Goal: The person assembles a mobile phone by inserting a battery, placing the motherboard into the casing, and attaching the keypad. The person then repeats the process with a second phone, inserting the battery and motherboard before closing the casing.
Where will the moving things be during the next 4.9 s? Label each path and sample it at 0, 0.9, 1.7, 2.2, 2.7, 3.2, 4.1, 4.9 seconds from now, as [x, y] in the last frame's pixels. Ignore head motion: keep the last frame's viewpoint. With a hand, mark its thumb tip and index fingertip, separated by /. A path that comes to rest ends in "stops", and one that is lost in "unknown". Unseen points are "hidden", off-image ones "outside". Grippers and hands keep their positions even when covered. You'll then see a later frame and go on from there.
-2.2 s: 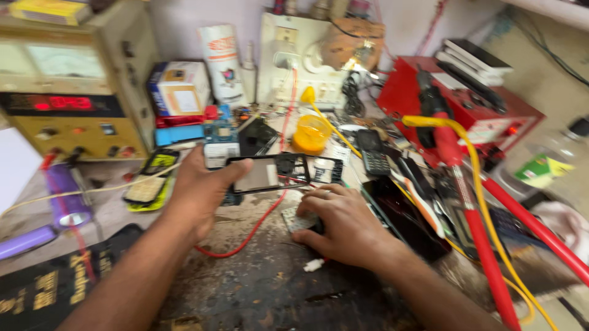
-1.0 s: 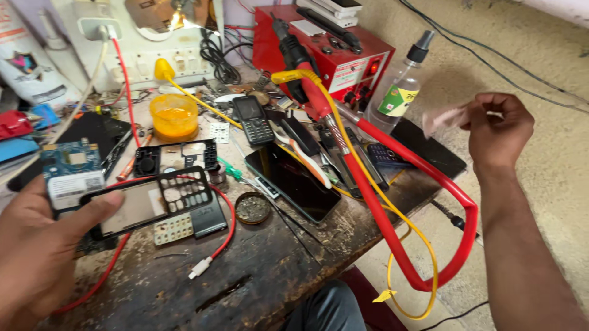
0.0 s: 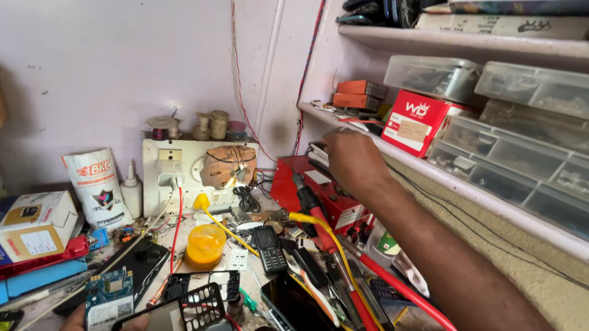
black phone front casing: [175, 314] [165, 325] [148, 321] [146, 324] [128, 307] [123, 305] [157, 328] [181, 309]
blue motherboard with white label: [109, 305] [104, 307] [88, 307] [86, 309] [57, 303] [51, 305] [89, 308] [99, 318]
rubber phone keypad: hidden [294, 145] [209, 271] [176, 313] [156, 294] [151, 291] hidden hidden
white dotted keypad membrane: outside outside outside outside outside outside [194, 318] [202, 325]
left hand: [141, 310]/[128, 290] [135, 317]/[127, 299] [117, 314]/[111, 287] [119, 316]/[111, 286] [96, 303]/[81, 286] [88, 304]/[75, 288] [121, 319]/[116, 290] [104, 303]/[120, 293]
right hand: [333, 149]/[326, 145] [305, 149]/[298, 129] [223, 280]/[224, 271] [186, 323]/[182, 300] [194, 313]/[197, 303] outside [199, 319]/[204, 279] [190, 306]/[183, 312]

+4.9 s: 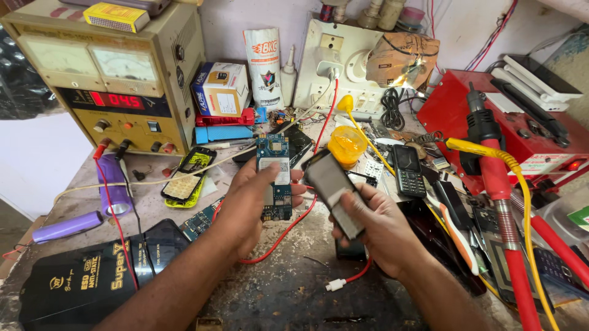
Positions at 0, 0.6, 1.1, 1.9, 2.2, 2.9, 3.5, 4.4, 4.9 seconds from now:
black phone front casing: [336, 193] [310, 227] [308, 197] [308, 197] [309, 196] [309, 199] [305, 202] [296, 216] [301, 213]
blue motherboard with white label: [274, 177] [296, 179] [303, 176] [308, 197] [309, 195] [310, 197] [306, 200] [295, 216] [301, 211]
left hand: [280, 166]/[289, 162] [280, 167]/[298, 169] [292, 178]/[307, 173] [266, 167]/[278, 148] [294, 180]/[291, 152] [297, 183]/[292, 154] [296, 189]/[291, 159] [278, 173]/[288, 168] [284, 183]/[293, 162]
right hand: [346, 194]/[336, 196] [312, 214]/[314, 182] [296, 222]/[318, 181] [317, 245]/[327, 208] [315, 242]/[327, 204] [313, 243]/[327, 205] [308, 248]/[322, 211] [307, 262]/[314, 225] [313, 258]/[318, 219]

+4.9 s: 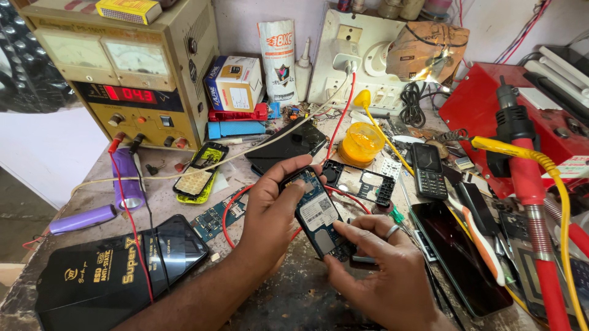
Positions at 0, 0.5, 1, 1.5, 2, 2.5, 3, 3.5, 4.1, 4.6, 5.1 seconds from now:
black phone front casing: [318, 215] [323, 214] [322, 211] [327, 204] [330, 204] [337, 220] [331, 223] [285, 202] [284, 210] [291, 221] [285, 212]
blue motherboard with white label: [318, 213] [323, 212] [322, 209] [327, 202] [331, 203] [337, 218] [331, 221] [286, 202] [287, 211] [292, 220] [289, 213]
black phone rear frame: [358, 183] [358, 183] [358, 183] [358, 183] [358, 183] [358, 183] [358, 183] [329, 175] [339, 197] [338, 206] [349, 208]
red USB charging cable: [227, 207] [227, 207] [227, 207] [227, 207] [227, 207] [227, 207] [227, 207] [227, 207] [308, 178] [343, 224] [343, 224]
left hand: [301, 183]/[311, 162] [317, 190]/[318, 162] [320, 192]/[317, 160] [317, 185]/[312, 151] [324, 193]/[319, 165] [322, 187]/[335, 175] [334, 207]/[329, 184] [283, 182]/[280, 156] [280, 185]/[296, 173] [302, 204]/[286, 149] [298, 187]/[294, 151]
right hand: [330, 263]/[336, 223] [337, 264]/[342, 224] [333, 261]/[339, 223] [351, 233]/[349, 204] [345, 232]/[338, 214] [344, 227]/[334, 218] [340, 221]/[328, 227] [324, 182]/[322, 161] [331, 192]/[333, 177] [342, 195]/[333, 186] [347, 194]/[334, 176]

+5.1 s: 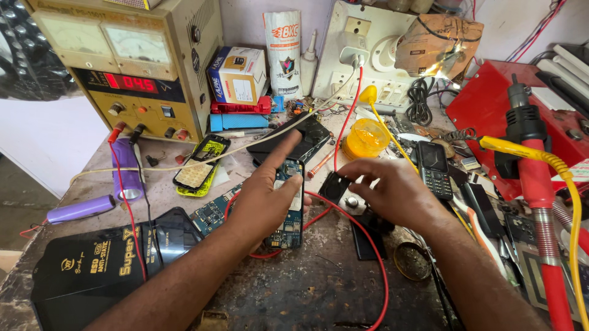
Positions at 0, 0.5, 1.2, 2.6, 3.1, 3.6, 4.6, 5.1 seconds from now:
black phone front casing: [286, 205] [294, 226] [294, 225] [297, 225] [298, 228] [298, 228] [296, 224] [294, 229]
blue motherboard with white label: [290, 206] [297, 226] stops
black phone rear frame: [352, 202] [342, 198] [344, 191] [332, 188] [334, 184] [338, 185] [336, 193] [339, 206]
left hand: [300, 180]/[297, 143] [311, 170]/[324, 187] [306, 164]/[321, 181] [307, 168]/[322, 181] [312, 172]/[323, 188] [310, 170]/[325, 190] [306, 164]/[320, 179] [310, 165]/[323, 188]
right hand: [350, 188]/[338, 170] [341, 186]/[328, 167] [356, 160]/[358, 152] [330, 181]/[326, 170] [327, 183]/[327, 175] [316, 185]/[329, 152] [323, 191]/[323, 167] [333, 185]/[337, 178]

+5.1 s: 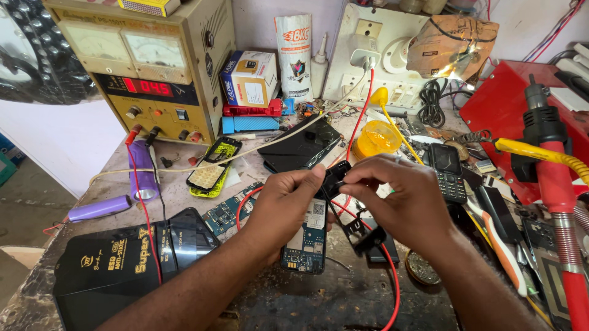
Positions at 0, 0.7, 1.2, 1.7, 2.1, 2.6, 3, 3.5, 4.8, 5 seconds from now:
black phone front casing: [306, 232] [303, 231] [296, 213] [284, 199] [280, 188] [284, 186] [288, 187] [304, 188] stops
blue motherboard with white label: [308, 232] [305, 232] [298, 216] [287, 205] [282, 187] [285, 186] [291, 184] hidden hidden hidden
black phone rear frame: [352, 209] [342, 223] [331, 197] [323, 193] [324, 184] [320, 180] [315, 183] [314, 188] stops
small round phone speaker: hidden [330, 189] [315, 167] [301, 166] [309, 156] [309, 152] [304, 156] hidden hidden hidden
left hand: [321, 168]/[334, 191] [319, 168]/[333, 190] [299, 153]/[315, 173] [289, 151]/[301, 157] [273, 157]/[249, 125] [288, 169]/[271, 131] [286, 162]/[294, 139] [323, 176]/[295, 140] [323, 181]/[304, 137] [324, 183]/[305, 137]
right hand: [345, 189]/[349, 181] [346, 201]/[333, 190] [361, 161]/[349, 147] [343, 175]/[317, 178] [348, 169]/[320, 168] [343, 170]/[318, 164] [337, 175]/[312, 170] [325, 188]/[308, 172] [326, 193]/[316, 164] [325, 195]/[316, 164]

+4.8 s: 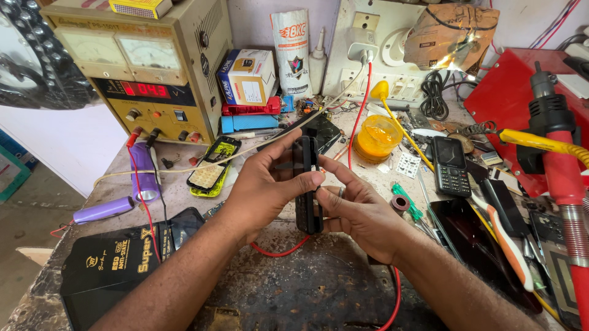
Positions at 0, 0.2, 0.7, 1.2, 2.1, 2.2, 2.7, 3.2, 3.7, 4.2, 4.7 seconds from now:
black phone front casing: [304, 186] [304, 186] [308, 188] [312, 186] [321, 180] [321, 184] [311, 171] [312, 169] [320, 170] [331, 182] [335, 181]
blue motherboard with white label: hidden hidden hidden hidden [318, 180] [317, 184] [306, 169] [309, 169] [323, 175] [332, 186] [336, 186]
black phone rear frame: [314, 186] [314, 186] [315, 188] [318, 185] [325, 182] [324, 184] [314, 172] [315, 170] [322, 172] [334, 187] [338, 186]
left hand: [319, 178]/[299, 133] [319, 181]/[301, 134] [320, 181]/[304, 133] [320, 180]/[307, 135] [292, 159]/[308, 161] [292, 159]/[305, 164] [277, 141]/[289, 147] [284, 144]/[297, 147] [315, 171]/[315, 151] [322, 181]/[324, 157] [326, 177]/[316, 137]
right hand: [323, 190]/[313, 161] [321, 192]/[313, 161] [321, 195]/[319, 159] [316, 203]/[320, 152] [314, 212]/[324, 155] [319, 216]/[325, 161] [348, 164]/[334, 167] [352, 162]/[339, 157] [338, 177]/[338, 146] [343, 175]/[337, 155] [345, 162]/[339, 148]

